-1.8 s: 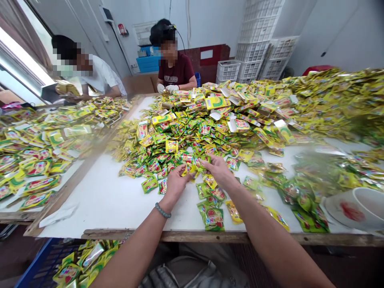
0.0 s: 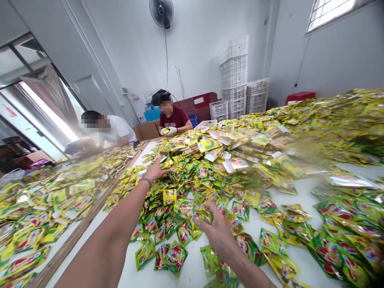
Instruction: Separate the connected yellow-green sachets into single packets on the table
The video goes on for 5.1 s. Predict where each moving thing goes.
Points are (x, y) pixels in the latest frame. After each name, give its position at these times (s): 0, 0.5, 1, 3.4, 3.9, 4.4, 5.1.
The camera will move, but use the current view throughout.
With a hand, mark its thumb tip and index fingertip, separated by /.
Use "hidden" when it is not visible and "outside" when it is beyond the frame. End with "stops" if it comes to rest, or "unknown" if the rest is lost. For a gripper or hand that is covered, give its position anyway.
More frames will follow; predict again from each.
small yellow carton with white flap: (166, 163) (178, 207) (186, 238) (184, 222) (183, 223) (189, 245) (180, 245)
left hand: (171, 168)/(162, 160) (187, 213)/(185, 207) (194, 237)/(195, 225) (188, 222)/(187, 206) (189, 230)/(191, 214) (194, 228)/(190, 217) (183, 223)/(184, 216)
right hand: (196, 218)/(198, 208) (197, 212)/(198, 208) (196, 221)/(192, 217) unknown

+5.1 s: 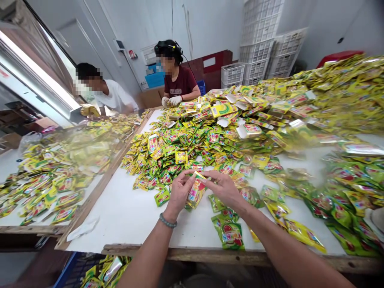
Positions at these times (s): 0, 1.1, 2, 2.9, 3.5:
yellow-green sachets: hidden hidden (214, 160) (206, 174) (197, 175)
yellow sachet: (181, 158) (181, 158) hidden (183, 178) (191, 176)
left hand: (197, 176)/(197, 172) (118, 227)/(119, 216) (189, 165)/(190, 165) (182, 171)/(179, 177) (196, 177)/(194, 179)
right hand: (201, 180)/(195, 173) (200, 173)/(196, 161) (216, 162)/(219, 167) (207, 174)/(215, 178) (203, 173)/(208, 175)

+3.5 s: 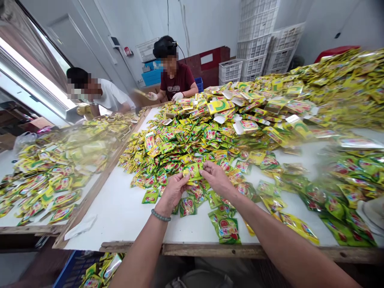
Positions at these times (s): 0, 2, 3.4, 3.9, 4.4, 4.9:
small yellow carton with white flap: hidden hidden hidden (200, 155) (198, 159) (198, 164)

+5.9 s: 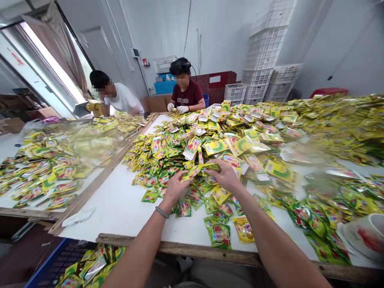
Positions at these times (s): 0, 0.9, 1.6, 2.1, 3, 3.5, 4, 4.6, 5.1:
small yellow carton with white flap: (192, 173) (191, 185) (191, 193) (192, 193) (188, 189) (186, 179) (188, 188) (190, 190) (186, 188)
yellow-green sachets: (211, 167) (207, 167) (204, 174) (205, 170) hidden hidden hidden hidden hidden
left hand: (192, 178)/(190, 171) (195, 188)/(192, 179) (194, 183)/(193, 181) (195, 185)/(194, 179) (191, 178)/(190, 174) (184, 172)/(179, 164) (190, 177)/(187, 171) (190, 177)/(184, 173) (186, 173)/(182, 172)
right hand: (206, 169)/(207, 165) (203, 167)/(204, 167) (199, 176)/(201, 176) (199, 170)/(205, 170) (192, 176)/(192, 178) (192, 175)/(191, 167) (192, 176)/(192, 178) (193, 175)/(195, 176) (191, 175)/(187, 177)

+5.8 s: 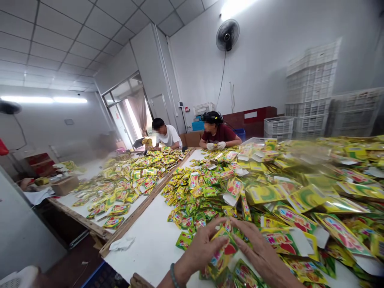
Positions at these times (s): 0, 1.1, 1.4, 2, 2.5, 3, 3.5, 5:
small yellow carton with white flap: (222, 250) (244, 256) (235, 244) (222, 235) (227, 241) (232, 248) (231, 252) (232, 255)
green sachet: hidden hidden hidden hidden (253, 236) (245, 230) (242, 234) hidden
yellow sachet: hidden hidden hidden hidden hidden hidden (268, 242) (248, 234)
right hand: (236, 236)/(230, 220) (238, 241)/(233, 230) (243, 232)/(243, 229) (258, 256)/(245, 246) (255, 231)/(251, 224) (245, 226)/(250, 229) (262, 253)/(264, 245) (244, 240)/(252, 241)

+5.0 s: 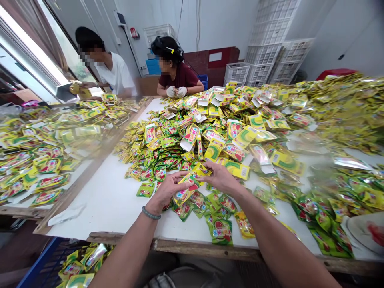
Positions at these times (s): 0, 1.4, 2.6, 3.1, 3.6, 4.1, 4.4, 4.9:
small yellow carton with white flap: (186, 190) (183, 173) (186, 187) (185, 187) (173, 194) hidden hidden hidden
small yellow carton with white flap: (234, 169) (234, 169) (234, 169) (234, 169) (234, 169) (215, 165) (195, 177) (178, 180)
left hand: (193, 184)/(192, 174) (185, 169)/(178, 160) (189, 175)/(184, 168) (186, 172)/(183, 166) (179, 177)/(176, 170) (108, 225)/(108, 216) (189, 189)/(185, 176) (181, 172)/(175, 164)
right hand: (197, 176)/(203, 175) (189, 171)/(190, 163) (193, 172)/(191, 174) (189, 175)/(183, 170) (196, 169)/(195, 164) (215, 169)/(214, 164) (196, 164)/(189, 168) (194, 203)/(189, 188)

